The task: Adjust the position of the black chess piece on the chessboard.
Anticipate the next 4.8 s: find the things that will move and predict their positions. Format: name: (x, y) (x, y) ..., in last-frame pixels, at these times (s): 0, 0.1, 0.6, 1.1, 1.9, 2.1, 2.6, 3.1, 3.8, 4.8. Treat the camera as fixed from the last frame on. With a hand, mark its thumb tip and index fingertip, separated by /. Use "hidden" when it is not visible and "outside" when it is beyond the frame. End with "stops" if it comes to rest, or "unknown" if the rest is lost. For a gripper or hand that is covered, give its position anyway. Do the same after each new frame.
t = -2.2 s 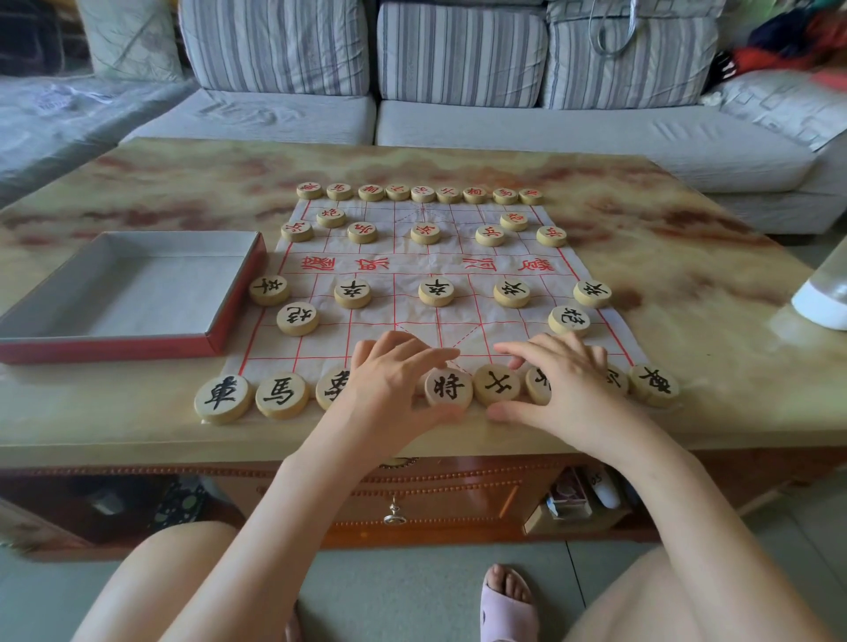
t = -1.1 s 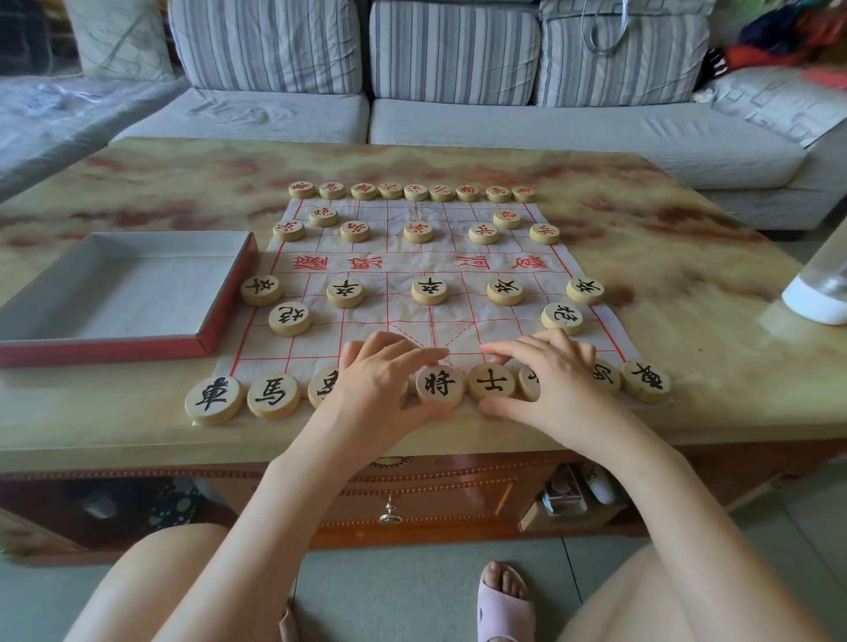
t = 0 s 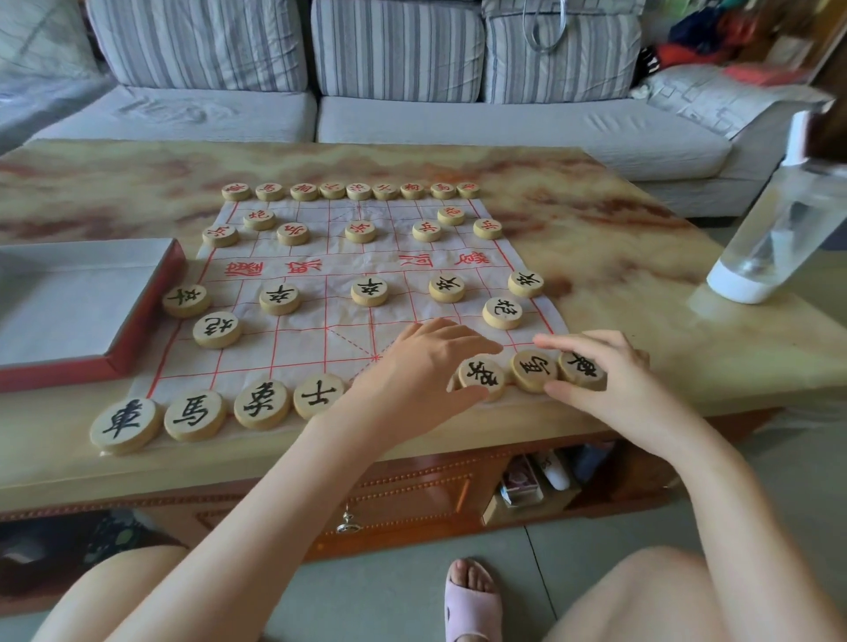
left hand: (488, 385)/(502, 342) (488, 384)/(510, 345) (519, 395)/(493, 352) (501, 392)/(498, 351) (504, 388)/(490, 348) (506, 389)/(490, 349) (510, 393)/(492, 348) (533, 406)/(536, 381) (527, 405)/(533, 380) (508, 385)/(498, 346)
right hand: (542, 385)/(529, 341) (544, 385)/(524, 341) (516, 389)/(517, 341) (531, 388)/(524, 334) (533, 390)/(526, 335) (532, 391)/(527, 334) (563, 377)/(563, 322) (567, 383)/(580, 350) (591, 384)/(571, 333) (570, 390)/(572, 335)

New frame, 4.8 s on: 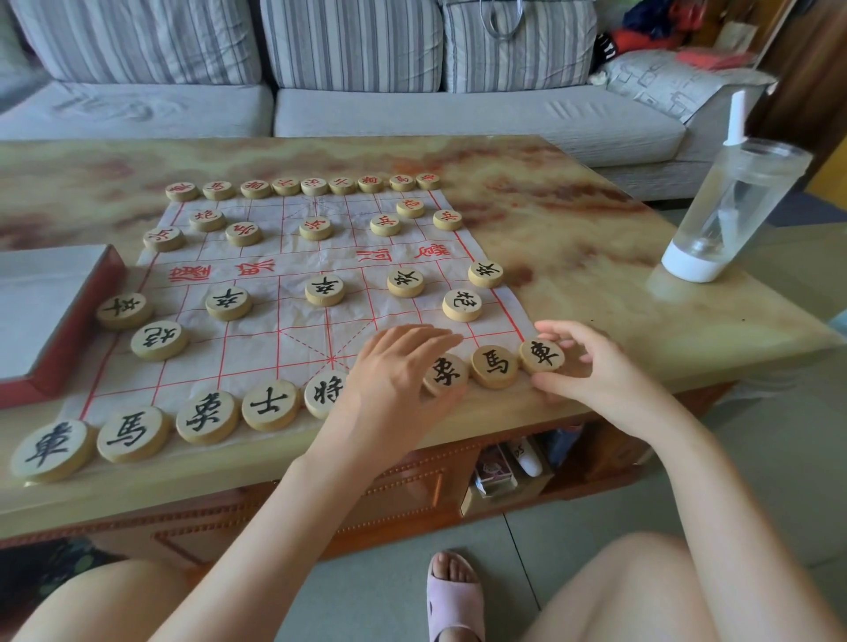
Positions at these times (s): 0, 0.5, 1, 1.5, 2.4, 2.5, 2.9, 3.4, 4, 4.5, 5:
left hand: (464, 379)/(455, 339) (465, 386)/(445, 345) (457, 359)/(442, 326) (454, 311)/(459, 278) (480, 314)/(459, 275) (472, 317)/(461, 279) (468, 316)/(460, 278) (474, 314)/(454, 283) (473, 314)/(454, 289) (458, 302)/(437, 274) (312, 298)/(323, 262)
right hand: (530, 378)/(530, 324) (495, 383)/(491, 325) (497, 344)/(492, 307) (499, 281)/(482, 250) (480, 262)/(488, 249) (483, 282)/(481, 250) (484, 286)/(482, 250) (477, 286)/(485, 251) (480, 286)/(486, 252) (473, 272)/(480, 241) (416, 280)/(391, 259)

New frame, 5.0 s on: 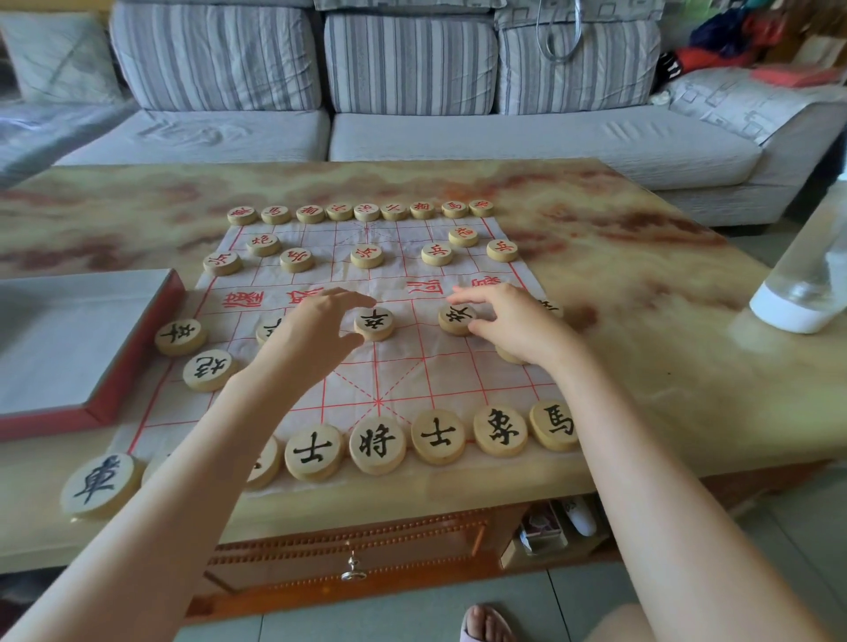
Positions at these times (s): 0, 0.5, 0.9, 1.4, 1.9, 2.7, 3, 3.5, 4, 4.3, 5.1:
black soldier chess piece (卒): (271, 331) (271, 331) (271, 331) (271, 331) (271, 331) (271, 331) (271, 331) (271, 331) (271, 331) (276, 331) (290, 331)
left hand: (361, 333)/(374, 295) (386, 327)/(390, 302) (380, 328)/(389, 295) (388, 334)/(373, 301) (375, 342)/(385, 300) (383, 337)/(377, 299) (383, 337)/(376, 299) (386, 339)/(378, 300) (386, 338)/(376, 298) (330, 319)/(332, 292) (185, 373)/(218, 334)
right hand: (470, 318)/(444, 294) (447, 325)/(451, 296) (462, 326)/(444, 289) (438, 326)/(448, 288) (455, 329)/(446, 292) (453, 328)/(447, 289) (455, 329)/(449, 291) (458, 329)/(452, 289) (452, 329)/(451, 292) (405, 316)/(402, 284) (296, 327)/(257, 309)

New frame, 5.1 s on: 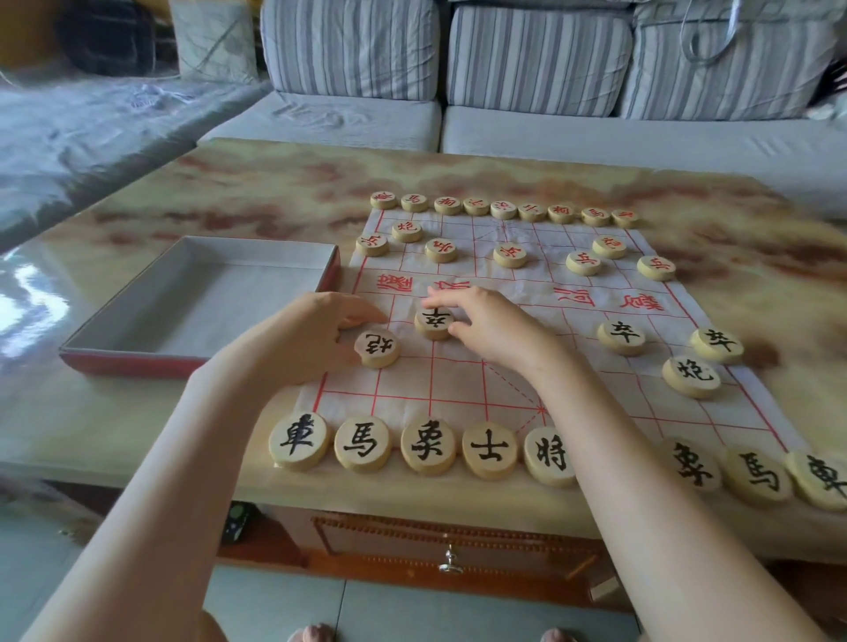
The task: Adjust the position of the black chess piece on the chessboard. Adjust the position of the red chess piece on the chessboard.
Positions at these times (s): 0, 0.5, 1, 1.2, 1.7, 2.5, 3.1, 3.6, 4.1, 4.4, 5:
left hand: (361, 348)/(390, 315) (408, 359)/(385, 329) (376, 361)/(402, 328) (398, 368)/(399, 324) (387, 369)/(404, 322) (395, 373)/(396, 326) (304, 298)/(331, 286) (302, 294)/(326, 281) (307, 289)/(331, 275) (318, 285)/(334, 268) (373, 240)/(367, 233)
right hand: (456, 319)/(419, 296) (418, 324)/(441, 306) (431, 330)/(427, 302) (415, 334)/(432, 307) (424, 335)/(420, 294) (424, 337)/(421, 298) (338, 310)/(369, 280) (346, 326)/(337, 283) (330, 324)/(343, 290) (345, 311)/(357, 277) (434, 247)/(456, 242)

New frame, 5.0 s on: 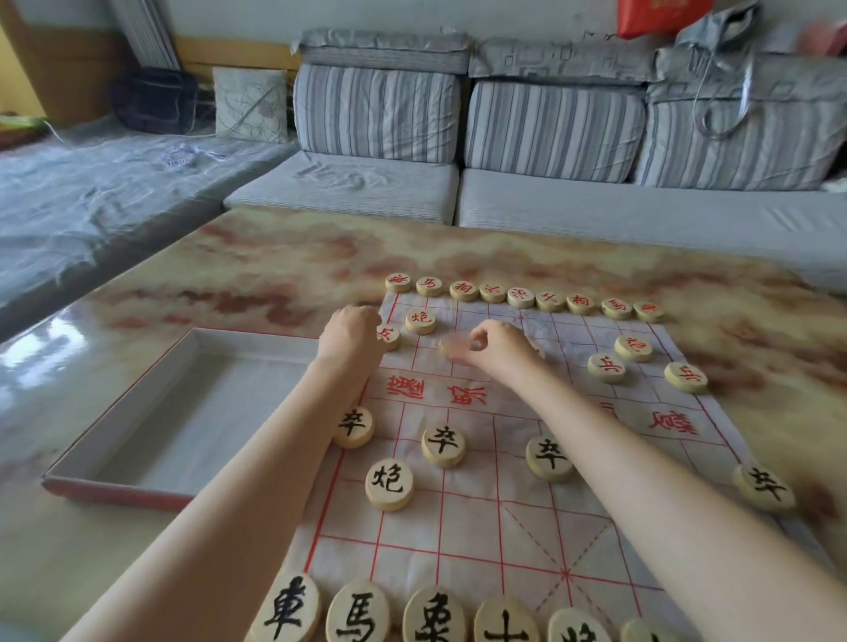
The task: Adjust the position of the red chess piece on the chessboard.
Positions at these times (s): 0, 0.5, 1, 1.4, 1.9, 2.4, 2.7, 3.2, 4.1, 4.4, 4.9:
left hand: (384, 339)/(378, 329) (395, 331)/(380, 328) (402, 344)/(381, 312) (393, 348)/(386, 325) (386, 351)/(382, 325) (385, 351)/(382, 324) (390, 347)/(382, 314) (514, 362)/(521, 330) (537, 355)/(536, 322) (550, 364)/(519, 342) (544, 362)/(521, 338)
right hand: (447, 350)/(470, 341) (449, 342)/(456, 329) (435, 353)/(457, 331) (440, 354)/(455, 326) (439, 352)/(456, 326) (443, 353)/(455, 324) (445, 351)/(461, 317) (601, 361)/(597, 342) (604, 359)/(610, 333) (589, 363)/(616, 355) (588, 371)/(606, 349)

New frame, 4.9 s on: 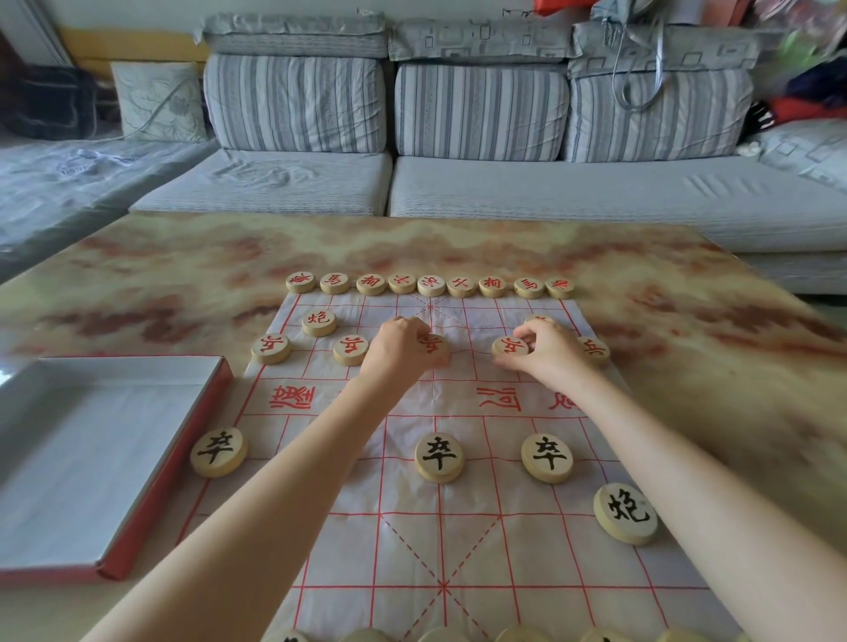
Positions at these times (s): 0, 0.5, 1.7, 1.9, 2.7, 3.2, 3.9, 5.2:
left hand: (446, 353)/(426, 329) (448, 357)/(429, 327) (451, 350)/(428, 316) (478, 330)/(462, 303) (561, 327)/(530, 309) (543, 326)/(549, 296) (559, 335)/(536, 308) (551, 336)/(530, 316)
right hand: (492, 357)/(513, 331) (503, 358)/(507, 326) (509, 352)/(515, 317) (546, 341)/(552, 318) (570, 356)/(599, 340) (604, 363)/(587, 322) (584, 363)/(591, 324) (587, 361)/(588, 326)

